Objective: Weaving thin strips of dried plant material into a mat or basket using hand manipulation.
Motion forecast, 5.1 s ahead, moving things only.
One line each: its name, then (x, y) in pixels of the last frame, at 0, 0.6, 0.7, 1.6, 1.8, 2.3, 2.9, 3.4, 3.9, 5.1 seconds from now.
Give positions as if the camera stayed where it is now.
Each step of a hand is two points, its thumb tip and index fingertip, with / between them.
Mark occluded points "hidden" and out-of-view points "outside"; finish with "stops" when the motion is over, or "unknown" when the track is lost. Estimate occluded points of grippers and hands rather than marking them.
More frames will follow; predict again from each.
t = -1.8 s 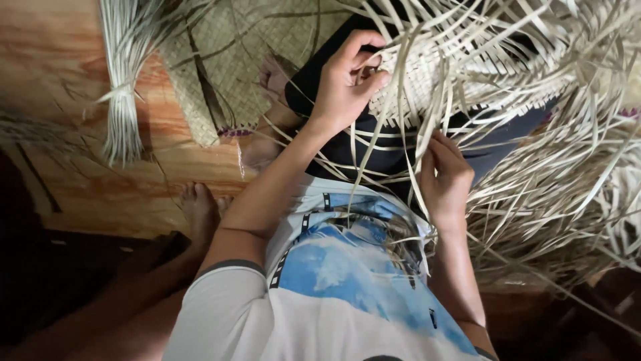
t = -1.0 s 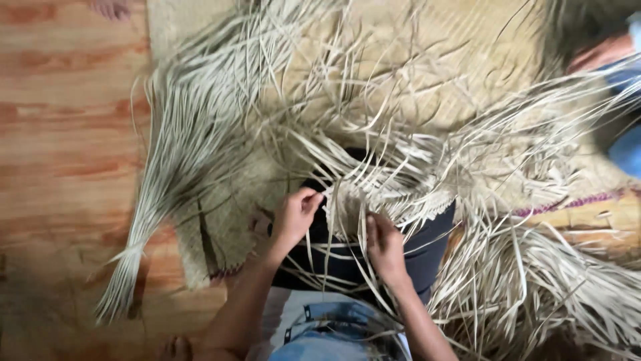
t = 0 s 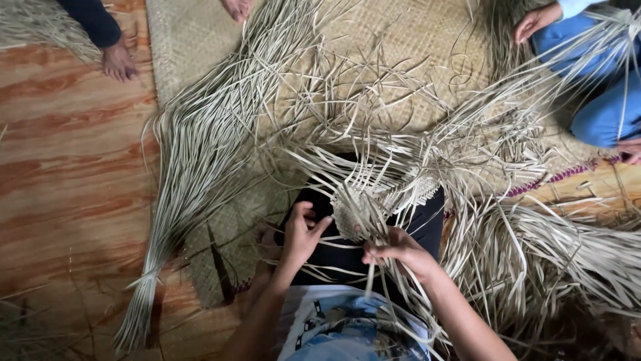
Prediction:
partly woven straw mat with loose strips: (379, 201) (375, 192) (376, 192) (367, 205) (365, 209) (361, 212) stops
left hand: (329, 217)/(312, 209) (353, 224)/(369, 203) (363, 231)/(371, 224) (328, 220)/(319, 206) (326, 220)/(321, 208) (317, 219)/(316, 210) (312, 214)/(312, 208) (314, 216)/(314, 210) stops
right hand: (371, 249)/(368, 246) (359, 240)/(351, 234) (364, 254)/(358, 251) (382, 296)/(375, 281) (365, 256)/(358, 251) (357, 243)/(360, 246) (353, 240)/(360, 248) (357, 241)/(359, 246) (357, 239)/(362, 249) (356, 237)/(356, 244)

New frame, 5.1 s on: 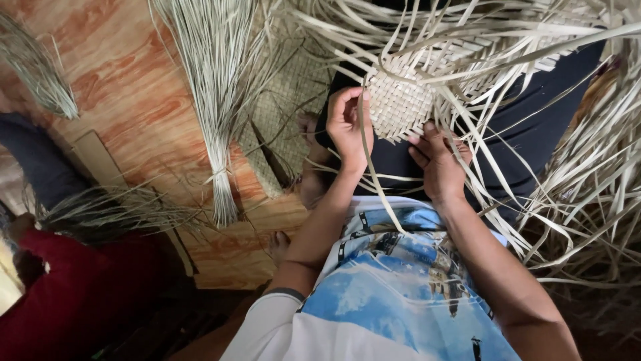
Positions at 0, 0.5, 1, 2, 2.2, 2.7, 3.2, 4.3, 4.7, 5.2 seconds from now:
partly woven straw mat with loose strips: (433, 84) (430, 86) (429, 87) (432, 100) (432, 104) (440, 105) (435, 99) (423, 103) stops
left hand: (366, 99)/(362, 95) (364, 96)/(363, 94) (364, 97)/(362, 94) (386, 97)/(386, 85) (382, 95)/(383, 85) (384, 96)/(385, 80) (385, 86)/(385, 72) (378, 88)/(375, 72) (372, 85)/(375, 89) (382, 88)/(371, 72)
right hand: (429, 125)/(428, 134) (430, 125)/(429, 135) (431, 126)/(430, 135) (410, 59)/(395, 59) (417, 52)/(404, 56) (420, 60)/(409, 60) (409, 65)/(401, 60) (403, 68)/(392, 63) (403, 69)/(398, 64) (404, 76)/(399, 72)

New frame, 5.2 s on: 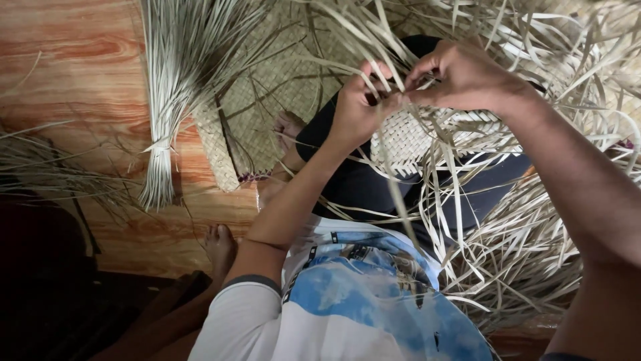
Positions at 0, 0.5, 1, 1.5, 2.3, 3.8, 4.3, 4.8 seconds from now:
partly woven straw mat with loose strips: (433, 130) (431, 130) (429, 130) (436, 129) (445, 121) (453, 121) (443, 121) (449, 126)
left hand: (402, 103)/(395, 85) (384, 105)/(391, 100) (388, 106)/(383, 90) (389, 104)/(389, 104) (407, 99)/(401, 104) (413, 125)/(393, 135) (408, 125)/(392, 133) (397, 110)/(387, 123)
right hand: (414, 98)/(411, 93) (408, 95)/(408, 88) (407, 100)/(406, 95) (411, 93)/(412, 91) (395, 131)/(420, 101) (420, 124)/(425, 126) (421, 131)/(420, 133) (420, 132)/(418, 133)

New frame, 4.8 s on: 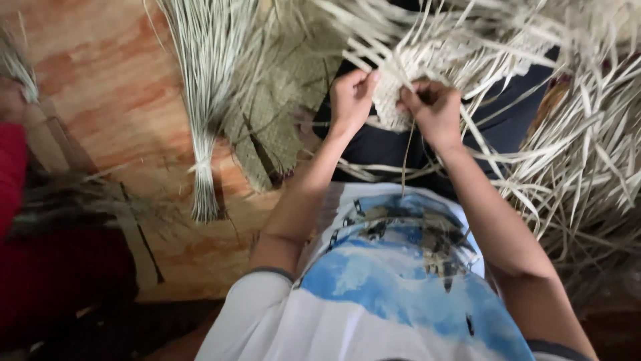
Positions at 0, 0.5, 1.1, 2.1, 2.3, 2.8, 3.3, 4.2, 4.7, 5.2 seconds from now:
partly woven straw mat with loose strips: (433, 76) (433, 76) (428, 68) (430, 72) (427, 68) (423, 67) (423, 69) (424, 75) (422, 76) (419, 77)
left hand: (377, 76)/(372, 91) (382, 81)/(383, 79) (388, 68)/(387, 57) (384, 61)/(381, 56) (397, 67)/(391, 61) (397, 64)/(390, 62) (395, 67)/(391, 67) (386, 87)/(378, 98) (387, 99)/(383, 99) (379, 100)/(374, 103)
right hand: (405, 91)/(405, 93) (410, 81)/(410, 85) (381, 104)/(398, 89) (379, 120)/(400, 82) (377, 121)/(400, 81) (375, 120)/(401, 73) (383, 130)/(397, 90) (404, 85)/(406, 85) (399, 86)/(406, 90) (401, 86)/(408, 90)

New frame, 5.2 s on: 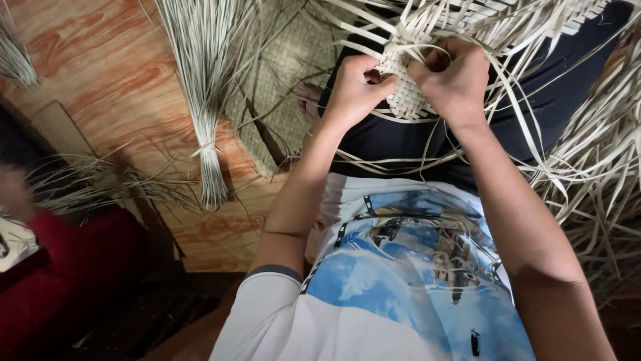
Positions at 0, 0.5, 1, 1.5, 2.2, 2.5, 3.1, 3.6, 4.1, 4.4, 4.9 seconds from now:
partly woven straw mat with loose strips: (441, 54) (440, 49) (422, 37) (409, 43) (409, 43) (401, 44) (402, 47) (397, 51) (406, 47) stops
left hand: (392, 83)/(386, 86) (385, 57)/(386, 63) (359, 46)/(354, 71) (363, 67)/(362, 64) (367, 38)/(368, 49) (354, 36)/(359, 58) (358, 58)/(360, 55) (362, 55)/(364, 55) (363, 57)/(365, 61) (370, 62)/(367, 60) (369, 57)/(366, 60)
right hand: (419, 64)/(427, 70) (416, 69)/(423, 72) (402, 72)/(403, 68) (394, 76)/(393, 69) (392, 74)/(388, 72) (393, 76)/(388, 72) (393, 80)/(389, 73) (381, 90)/(375, 81) (409, 5)/outside (392, 5)/(394, 4) (392, 1)/outside

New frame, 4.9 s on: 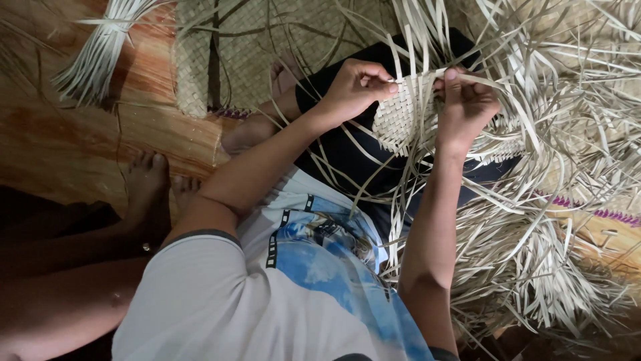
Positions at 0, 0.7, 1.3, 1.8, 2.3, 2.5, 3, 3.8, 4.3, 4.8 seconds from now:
partly woven straw mat with loose strips: (431, 114) (437, 114) (442, 126) (472, 118) (485, 113) (480, 114) (471, 119) (473, 120) (455, 121) (453, 122)
left hand: (397, 91)/(393, 91) (401, 84)/(398, 88) (433, 71)/(419, 74) (454, 55)/(449, 53) (459, 48)/(452, 43) (460, 56)/(454, 49) (455, 54)/(445, 56) (449, 66)/(417, 77) (429, 67)/(414, 73) (438, 70)/(429, 72)
right hand: (447, 71)/(451, 69) (445, 70)/(470, 60) (454, 69)/(482, 64) (472, 62)/(510, 52) (424, 95)/(476, 68) (419, 101)/(466, 73) (423, 100)/(450, 78) (426, 98)/(447, 81) (415, 100)/(440, 87) (422, 109)/(430, 104)

